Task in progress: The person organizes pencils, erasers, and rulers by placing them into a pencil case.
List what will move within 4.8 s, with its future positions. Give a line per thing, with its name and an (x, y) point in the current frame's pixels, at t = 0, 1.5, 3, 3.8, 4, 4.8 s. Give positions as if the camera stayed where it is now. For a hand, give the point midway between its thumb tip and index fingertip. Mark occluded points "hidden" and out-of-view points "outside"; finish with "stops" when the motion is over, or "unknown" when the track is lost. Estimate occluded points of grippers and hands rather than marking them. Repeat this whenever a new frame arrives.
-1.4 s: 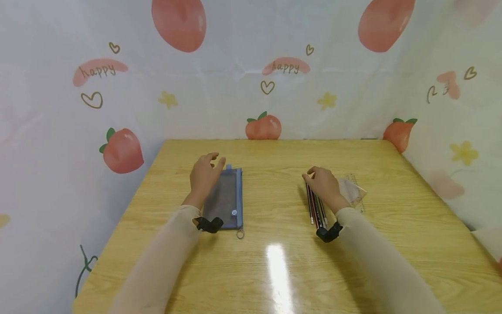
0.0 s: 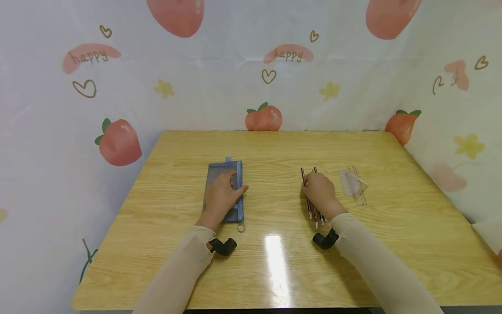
blue mesh pencil case: (224, 192) (224, 192) (227, 190) (233, 192) (235, 193) (239, 195)
dark blue pencil: (307, 194) (302, 193) (286, 190) (278, 192) (277, 193) (271, 195)
right hand: (302, 186) (297, 189) (284, 184) (275, 186) (274, 186) (268, 189)

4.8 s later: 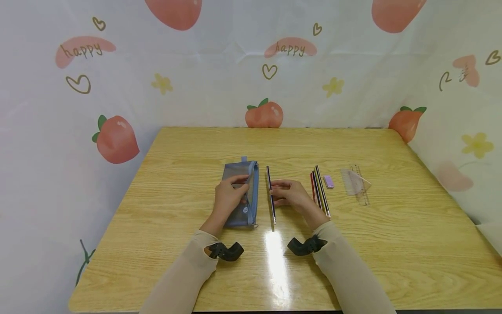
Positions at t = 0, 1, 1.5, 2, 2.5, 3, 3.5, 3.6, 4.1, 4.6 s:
dark blue pencil: (271, 194) (265, 195) (264, 196) (263, 197) (261, 197) (259, 198) hidden hidden hidden hidden
right hand: (268, 188) (263, 190) (261, 190) (260, 190) (259, 188) (258, 188) (256, 188) (256, 187) (279, 178) (315, 177)

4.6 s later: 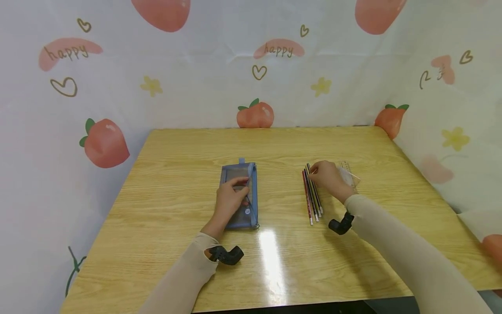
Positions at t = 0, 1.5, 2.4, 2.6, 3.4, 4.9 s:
red pencil: (307, 197) (305, 197) (296, 198) (293, 196) (284, 198) (266, 198)
right hand: (307, 174) (299, 187) (290, 185) (289, 184) (282, 187) (264, 186)

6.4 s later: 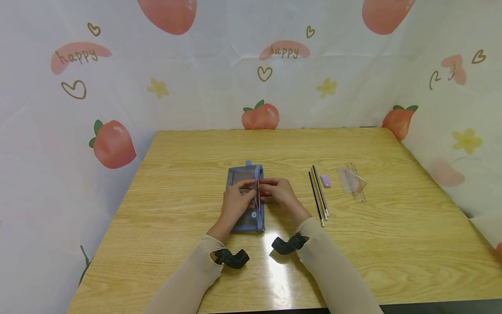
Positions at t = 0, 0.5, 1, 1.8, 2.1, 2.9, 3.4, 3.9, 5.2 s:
black pencil: (316, 198) (316, 198) (316, 198) (316, 198) (316, 198) (315, 199) (314, 199) (312, 199) (304, 191)
right hand: (257, 184) (258, 185) (281, 178) (309, 182) (308, 182) (309, 184) (309, 185) (309, 185) (300, 180)

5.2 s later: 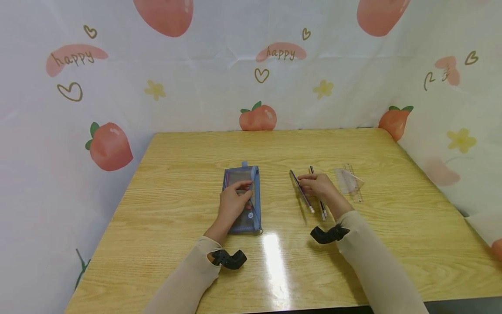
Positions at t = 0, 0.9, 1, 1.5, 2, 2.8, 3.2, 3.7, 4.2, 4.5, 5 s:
black pencil: (302, 192) (278, 207) (278, 206) (279, 206) (279, 204) (266, 203) (261, 200) (255, 200) hidden hidden hidden
right hand: (298, 180) (272, 199) (272, 199) (271, 200) (273, 197) (262, 194) (257, 191) (252, 191) (284, 182) (310, 184) (311, 184)

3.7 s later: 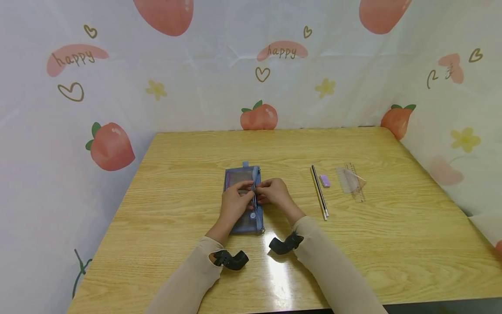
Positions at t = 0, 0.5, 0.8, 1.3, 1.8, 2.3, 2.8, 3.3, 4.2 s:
yellow pencil: (318, 193) (318, 193) (318, 193) (318, 193) (316, 194) (309, 193) (302, 189) (299, 190) (284, 194)
right hand: (253, 190) (285, 182) (311, 184) (312, 183) (311, 184) (305, 182) (300, 178) (297, 180) (280, 183)

